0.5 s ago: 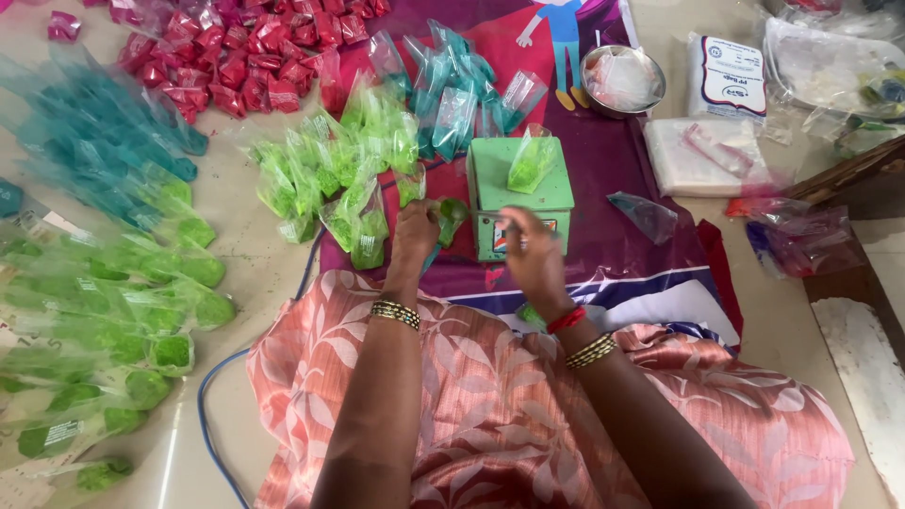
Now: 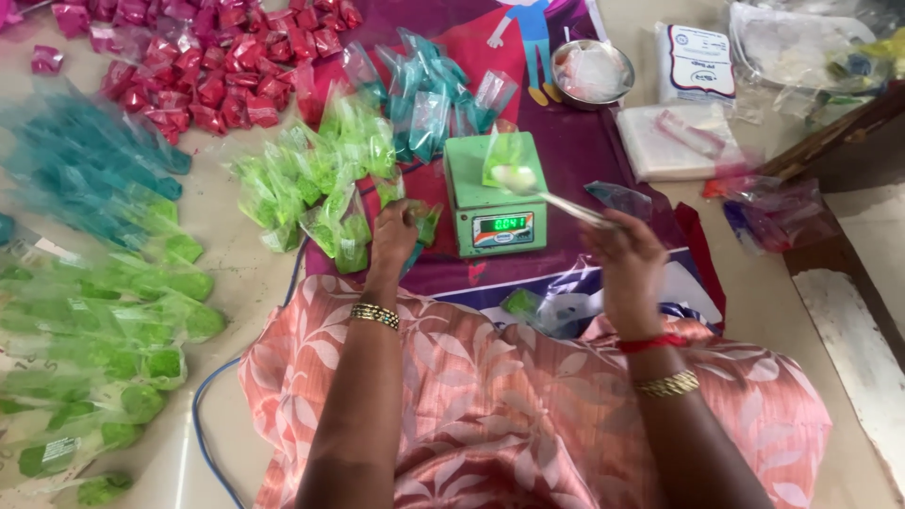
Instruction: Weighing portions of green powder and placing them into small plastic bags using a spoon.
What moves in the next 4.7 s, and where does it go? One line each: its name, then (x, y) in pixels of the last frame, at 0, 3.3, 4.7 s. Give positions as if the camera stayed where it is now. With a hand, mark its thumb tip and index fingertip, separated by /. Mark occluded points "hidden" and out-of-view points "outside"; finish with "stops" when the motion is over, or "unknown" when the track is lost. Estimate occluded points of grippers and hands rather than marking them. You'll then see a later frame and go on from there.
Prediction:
steel spoon: (554, 201) (650, 244) (637, 222)
small bag of green powder: (501, 156) (209, 175) (195, 221)
small bag of green powder: hidden (270, 255) (260, 270)
left hand: (409, 213)/(414, 202) (191, 165)/(174, 144) (238, 254)/(240, 223)
right hand: (608, 223)/(606, 213) (707, 282)/(704, 277) (692, 260)/(696, 251)

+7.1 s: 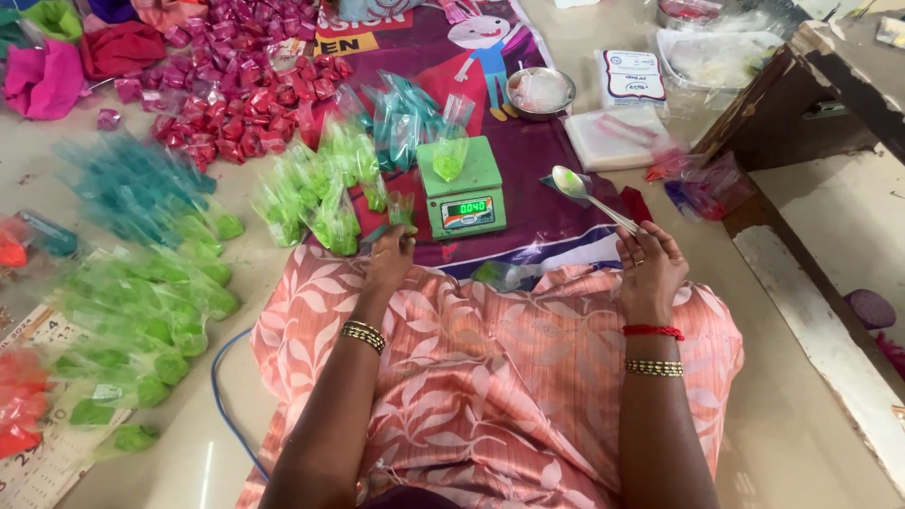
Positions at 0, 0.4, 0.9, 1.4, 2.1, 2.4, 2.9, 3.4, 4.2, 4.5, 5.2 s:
steel spoon: (597, 202) (597, 213) (590, 207) (581, 206) (588, 218) (597, 227) (606, 237) (627, 250) (607, 243) (596, 230) (598, 237)
small bag of green powder: (450, 153) (450, 153) (450, 153) (445, 156) (381, 172) (246, 220) (208, 215) (208, 215) hidden hidden hidden
left hand: (412, 239)/(412, 228) (412, 240)/(413, 228) (418, 243)/(419, 228) (435, 185)/(438, 168) (360, 155)/(361, 147) (237, 205)/(240, 206) (269, 254)/(266, 249) (263, 234)/(239, 219) (297, 225)/(288, 217) (288, 227)/(289, 228) (289, 240)/(283, 236)
right hand: (644, 231)/(644, 224) (647, 245)/(648, 237) (643, 244)/(645, 236) (631, 239)/(631, 231) (637, 249)/(638, 245) (647, 261)/(647, 252) (655, 267)/(655, 259) (680, 277)/(680, 268) (659, 275)/(660, 268) (645, 259)/(645, 253) (645, 265)/(645, 259)

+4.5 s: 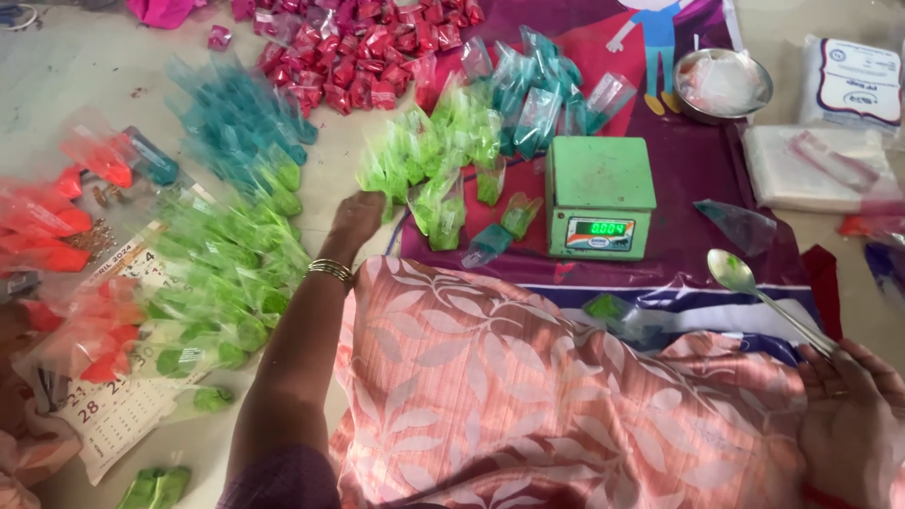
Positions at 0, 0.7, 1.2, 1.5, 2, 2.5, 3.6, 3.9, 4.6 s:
steel spoon: (771, 303) (771, 312) (770, 303) (761, 289) (750, 287) (754, 287) (746, 285) (754, 285) (663, 256)
small bag of green powder: (386, 206) (377, 220) (476, 155) (577, 153) (589, 154) stops
left hand: (377, 206)/(379, 206) (377, 222)/(371, 216) (481, 143)/(477, 140) (587, 140)/(586, 134) (575, 159)/(580, 144) (525, 230)/(527, 225) (535, 260)/(531, 255) (530, 255)/(529, 250) (499, 207)/(497, 194)
right hand: (842, 366)/(845, 358) (839, 375)/(843, 367) (846, 362)/(847, 354) (840, 347)/(837, 335) (827, 341)/(823, 329) (826, 341)/(825, 331) (827, 336)/(825, 324) (836, 339)/(833, 326) (725, 287)/(728, 274)

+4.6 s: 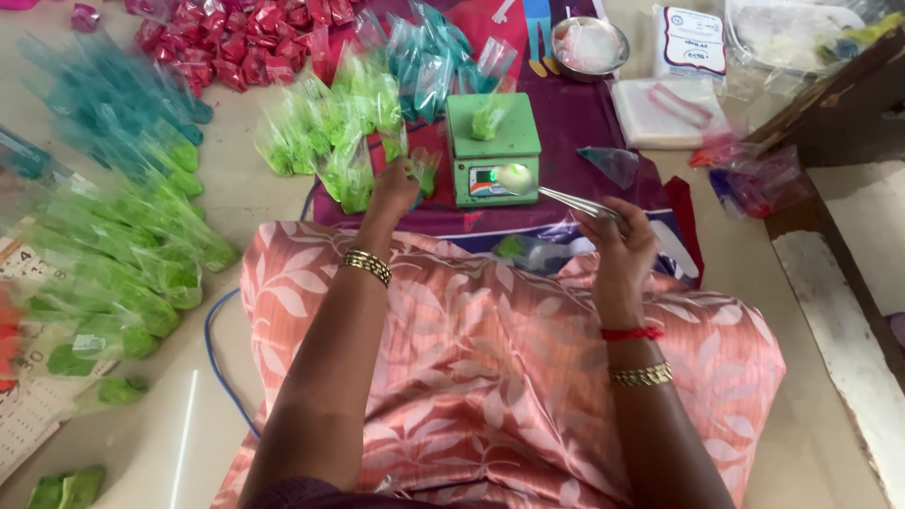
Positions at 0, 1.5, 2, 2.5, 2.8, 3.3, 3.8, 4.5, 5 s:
steel spoon: (554, 194) (454, 166) (536, 119) (537, 97) (501, 100) (598, 123) (652, 124) (652, 141) (624, 139)
small bag of green powder: (488, 116) (488, 116) (488, 116) (488, 116) (488, 116) (488, 116) (488, 116) (494, 129) (130, 312)
open, partly filled bag of green powder: (423, 175) (418, 175) (425, 177) (426, 177) (425, 177) (428, 176) (443, 169) stops
left hand: (414, 176)/(411, 164) (408, 174)/(409, 174) (421, 168)/(416, 160) (419, 168)/(416, 155) (419, 168)/(414, 155) (420, 168)/(415, 158) (416, 161)/(389, 137) (480, 118)/(480, 117) (150, 302)/(144, 302)
right hand: (603, 213)/(605, 202) (494, 174)/(491, 167) (587, 142)/(584, 133) (576, 99)/(574, 88) (516, 122)/(510, 101) (649, 157)/(647, 147) (699, 169)/(701, 160) (700, 178)/(705, 173) (683, 183)/(667, 178)

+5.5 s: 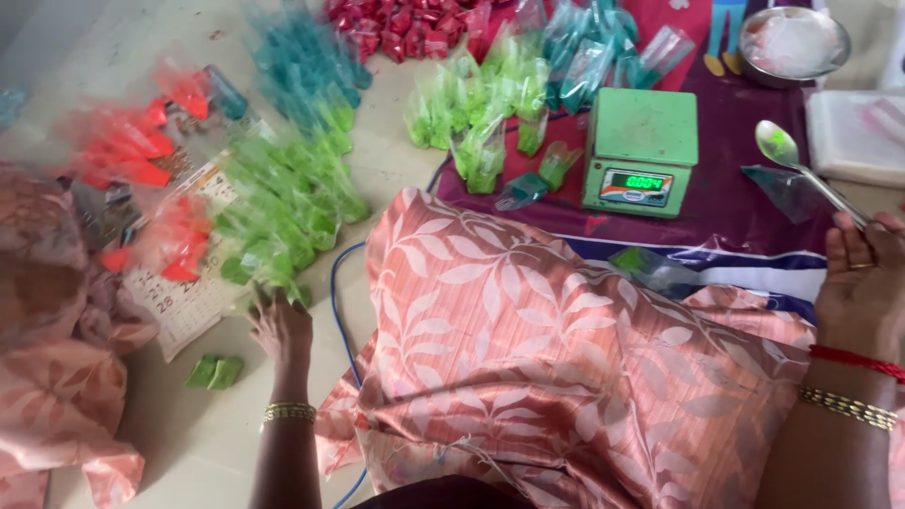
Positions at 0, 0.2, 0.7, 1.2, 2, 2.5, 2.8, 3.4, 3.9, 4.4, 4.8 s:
steel spoon: (809, 174) (806, 182) (802, 191) (809, 184) (815, 176) (803, 184) (806, 189) (796, 188) (796, 205) (777, 211) (770, 214)
small bag of green powder: (479, 163) (479, 163) (489, 162) (500, 149) (648, 118) (646, 115) (646, 115) (646, 115) (636, 132) (400, 141) (346, 158)
left hand: (295, 304)/(281, 287) (371, 221)/(362, 200) (491, 170)/(488, 166) (494, 140)/(494, 143) (647, 105)/(649, 100) (539, 148)/(545, 143) (532, 161)/(530, 155) (560, 163)/(559, 156) (632, 128)/(638, 121) (394, 117)/(395, 117) (397, 126)/(390, 115)
right hand: (879, 232)/(888, 225) (873, 239)/(884, 228) (874, 243)/(876, 233) (876, 242)/(881, 232) (887, 234)/(888, 224) (873, 239)/(874, 229) (868, 245)/(870, 235) (858, 241)/(861, 233) (869, 258)/(869, 247) (843, 266)/(846, 261) (835, 265)/(834, 261)

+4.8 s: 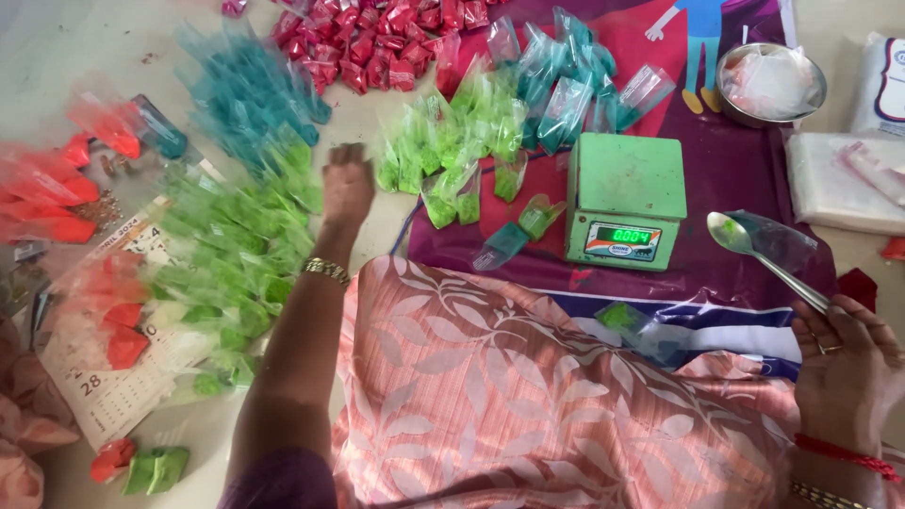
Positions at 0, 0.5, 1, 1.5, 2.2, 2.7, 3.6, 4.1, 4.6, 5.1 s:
steel spoon: (766, 260) (778, 264) (793, 265) (810, 264) (799, 261) (808, 255) (651, 135) (659, 142) (699, 146) (650, 178)
small bag of green powder: (387, 170) (382, 171) (435, 159) (615, 166) (625, 156) (625, 156) (625, 156) (615, 161) stops
left hand: (366, 164)/(358, 152) (371, 162)/(376, 159) (442, 162)/(439, 157) (627, 155)/(625, 156) (500, 167)/(502, 160) (509, 181)/(506, 176) (583, 193)/(579, 170) (613, 196)/(592, 153) (567, 169)/(563, 149) (534, 184)/(531, 188)
right hand: (836, 317)/(836, 314) (849, 323)/(850, 317) (872, 327)/(871, 314) (891, 326)/(886, 315) (876, 320)/(874, 309) (885, 314)/(885, 303) (672, 136)/(658, 120) (717, 133)/(706, 121) (776, 160)/(770, 154) (716, 194)/(713, 186)

